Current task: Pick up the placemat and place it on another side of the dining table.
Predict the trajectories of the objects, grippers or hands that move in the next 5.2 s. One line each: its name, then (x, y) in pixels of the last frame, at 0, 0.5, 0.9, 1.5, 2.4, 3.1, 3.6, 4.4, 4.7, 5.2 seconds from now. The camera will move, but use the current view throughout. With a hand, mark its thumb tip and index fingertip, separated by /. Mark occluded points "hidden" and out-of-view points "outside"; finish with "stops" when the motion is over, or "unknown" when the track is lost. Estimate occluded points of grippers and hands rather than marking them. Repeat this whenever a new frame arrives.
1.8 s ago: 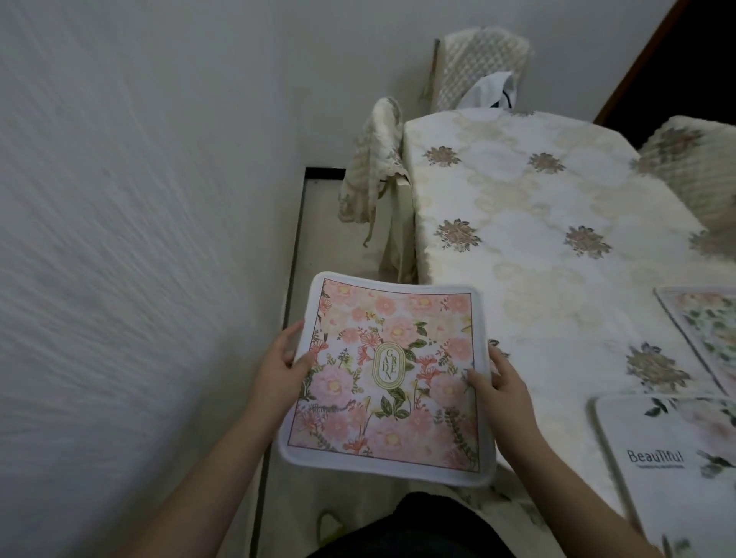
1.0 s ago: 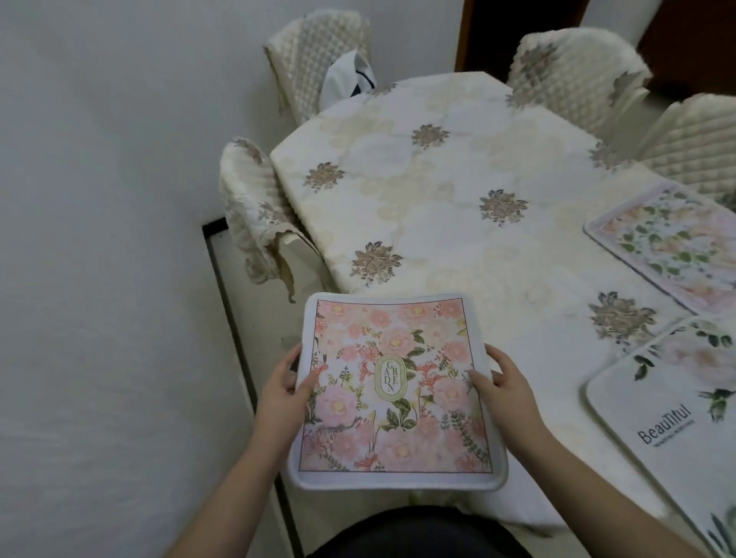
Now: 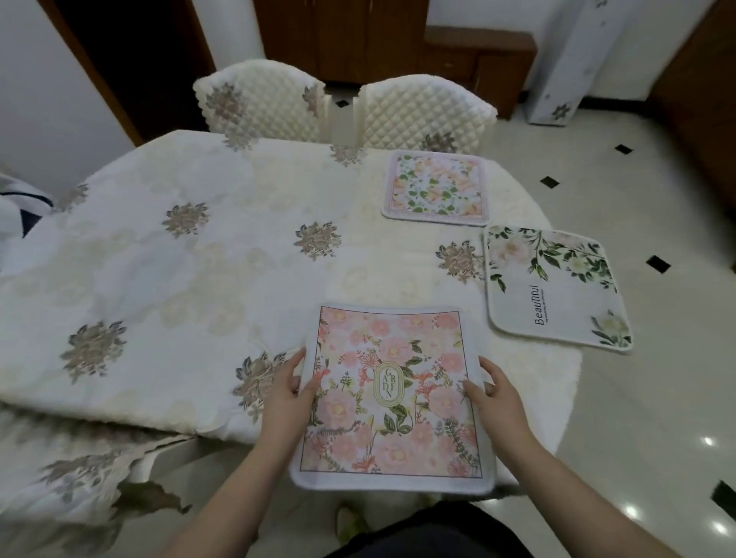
pink floral placemat: (391, 389) (421, 394) (426, 393) (422, 388) (421, 385) stops
left hand: (320, 372)/(306, 347) (358, 365)/(349, 342) (362, 369)/(350, 349) (352, 366)/(347, 346) (379, 342)/(379, 329) (402, 340)/(395, 311) (381, 341)/(371, 313) (403, 392)/(400, 361) (382, 409)/(384, 376) (348, 425)/(350, 388)
right hand: (465, 380)/(472, 357) (493, 397)/(501, 378) (506, 392)/(498, 381) (500, 386)/(501, 369) (452, 347)/(455, 327) (425, 342)/(443, 319) (452, 352)/(480, 331) (411, 394)/(420, 370) (419, 416)/(431, 386) (454, 435)/(470, 405)

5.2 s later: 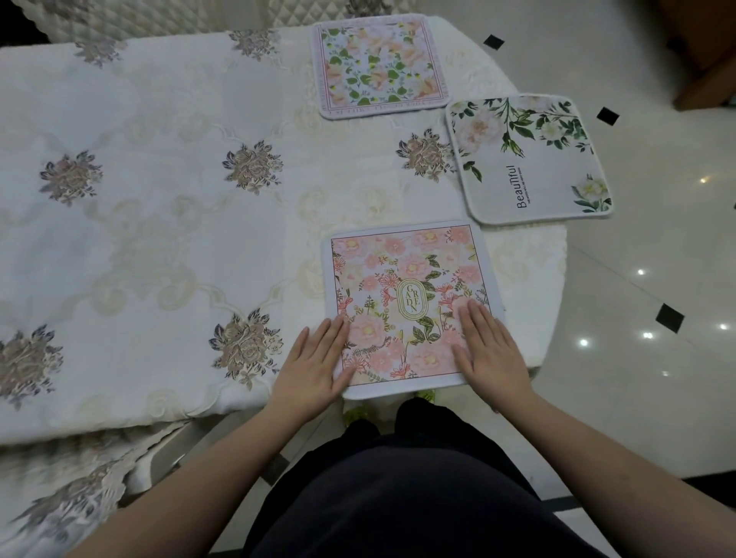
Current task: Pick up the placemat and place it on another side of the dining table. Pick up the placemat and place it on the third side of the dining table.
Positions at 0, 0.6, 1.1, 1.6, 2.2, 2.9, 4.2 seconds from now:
left hand: (350, 362)/(341, 325) (386, 357)/(382, 325) (368, 363)/(348, 324) (521, 345)/(501, 300) (695, 326)/(617, 275) outside/(725, 278) outside/(733, 145)
right hand: (457, 342)/(467, 308) (422, 344)/(424, 315) (488, 355)/(488, 338) (568, 336)/(559, 316) (709, 344)/(694, 333) outside outside

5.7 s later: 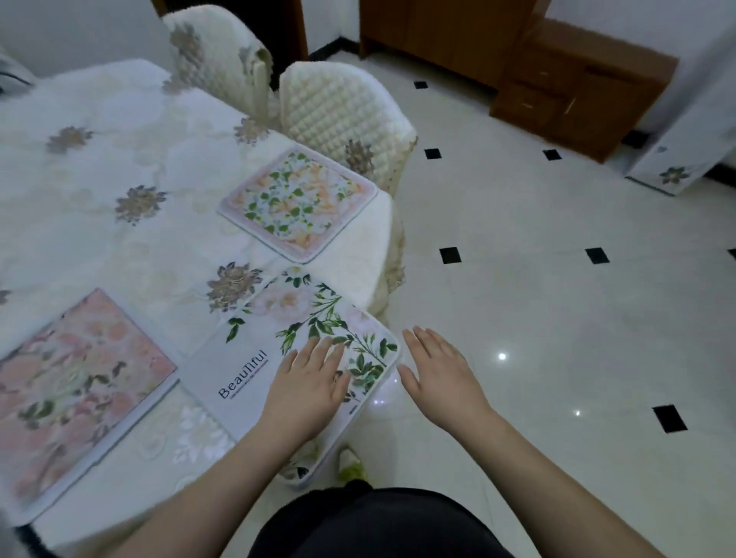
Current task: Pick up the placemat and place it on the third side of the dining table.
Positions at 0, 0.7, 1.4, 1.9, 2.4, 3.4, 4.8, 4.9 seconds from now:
white floral "Beautiful" placemat: (290, 366) (290, 366) (290, 366) (290, 366) (297, 358) (298, 346) (306, 426) (300, 458)
left hand: (348, 369)/(342, 336) (264, 345)/(254, 344) (286, 369)/(265, 363) (267, 393)/(253, 386) (263, 421)/(255, 415) (235, 413)/(209, 398) outside outside
right hand: (400, 359)/(407, 324) (312, 321)/(304, 292) (310, 341)/(292, 322) (327, 320)/(312, 300) (334, 318)/(321, 293) (339, 294)/(324, 262) (338, 343)/(304, 310) (329, 369)/(292, 338)

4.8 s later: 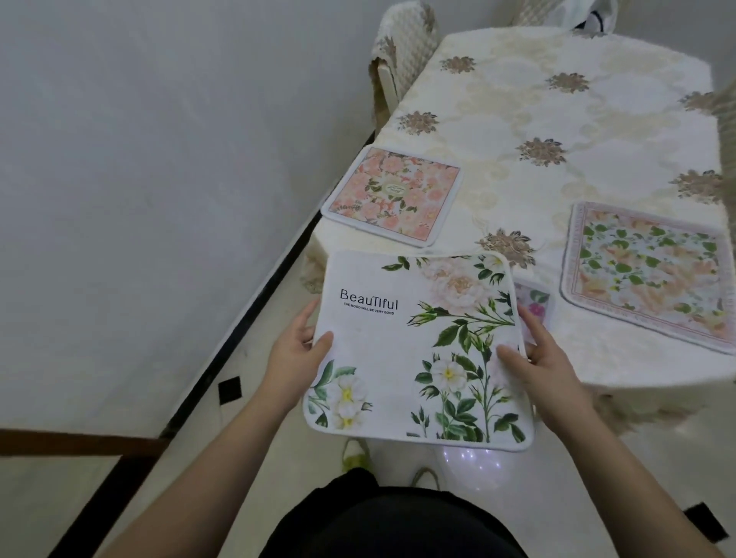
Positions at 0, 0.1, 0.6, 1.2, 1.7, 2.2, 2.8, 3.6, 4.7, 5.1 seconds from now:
white floral "Beautiful" placemat: (417, 342) (394, 344) (227, 365) (155, 336) (179, 257) (191, 208) (191, 160) (274, 83) (349, 17) (398, 5)
left hand: (330, 335)/(316, 296) (305, 345)/(290, 306) (137, 389)/(119, 357) (76, 365)/(53, 335) (108, 276)/(93, 249) (127, 219)/(109, 192) (141, 162)/(134, 138) (232, 76)/(231, 56) (322, 7)/outside outside
right hand: (499, 345)/(516, 303) (471, 344)/(484, 301) (290, 339)/(293, 295) (215, 307)/(209, 269) (232, 235)/(231, 206) (239, 191)/(243, 166) (234, 152)/(242, 125) (315, 84)/(326, 56) (382, 22)/(404, 2) (426, 16)/(450, 1)

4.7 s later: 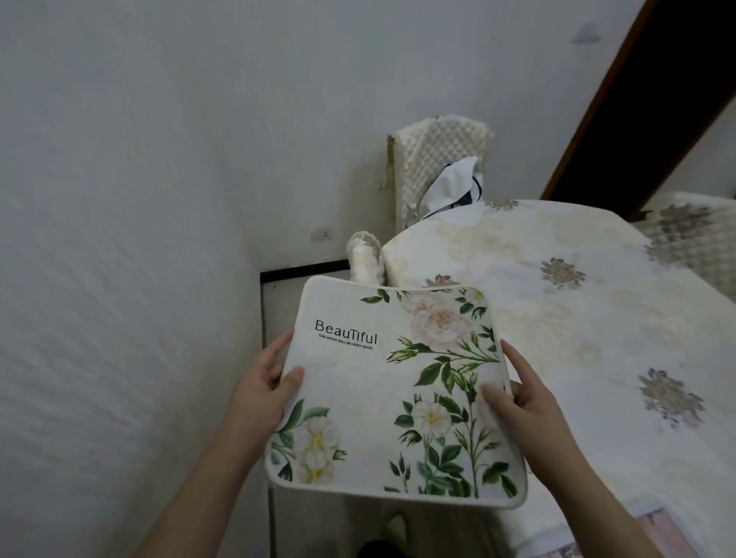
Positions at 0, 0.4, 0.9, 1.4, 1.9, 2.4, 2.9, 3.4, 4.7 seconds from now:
white floral "Beautiful" placemat: (396, 385) (439, 314) (488, 296) (491, 293) (491, 331) (483, 333) stops
left hand: (302, 370)/(297, 332) (362, 287)/(365, 255) (432, 254)/(440, 231) (460, 245)/(476, 230) (464, 286)/(481, 274) (456, 286)/(466, 279) (451, 285)/(462, 278) (470, 308)/(483, 306) (435, 307)/(456, 301)
right hand: (485, 383)/(502, 336) (515, 327)/(535, 295) (558, 324)/(588, 301) (535, 341)/(574, 334) (521, 381)/(546, 382) (511, 392)/(510, 384) (509, 387)/(516, 386) (467, 324)/(485, 324) (480, 372)/(503, 378)

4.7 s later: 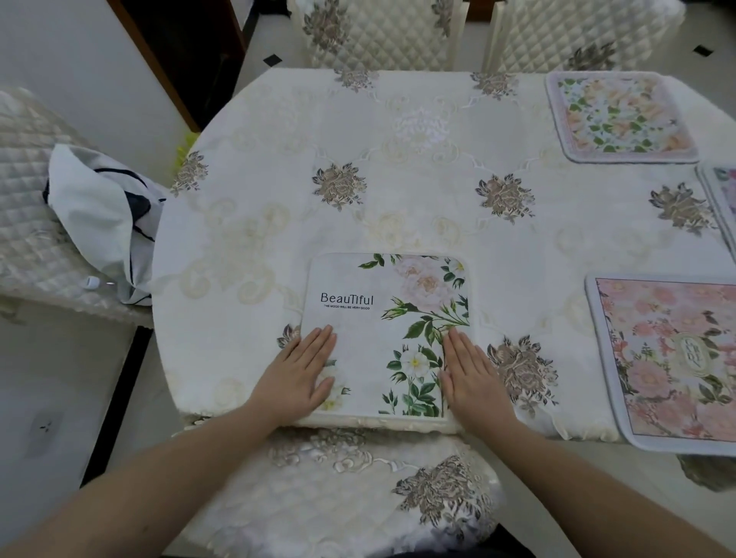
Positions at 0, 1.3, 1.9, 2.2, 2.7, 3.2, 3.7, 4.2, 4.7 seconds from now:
left hand: (330, 375)/(329, 337) (333, 293)/(326, 263) (351, 281)/(345, 253) (344, 285)/(331, 255) (305, 307)/(289, 280) (345, 378)/(335, 335) (339, 388)/(331, 353) (480, 425)/(475, 361) (708, 495)/(677, 413)
right hand: (445, 369)/(451, 340) (442, 295)/(457, 273) (414, 272)/(417, 248) (434, 280)/(441, 259) (462, 311)/(472, 286) (409, 387)/(411, 344) (453, 396)/(467, 361) (559, 431)/(592, 403) outside

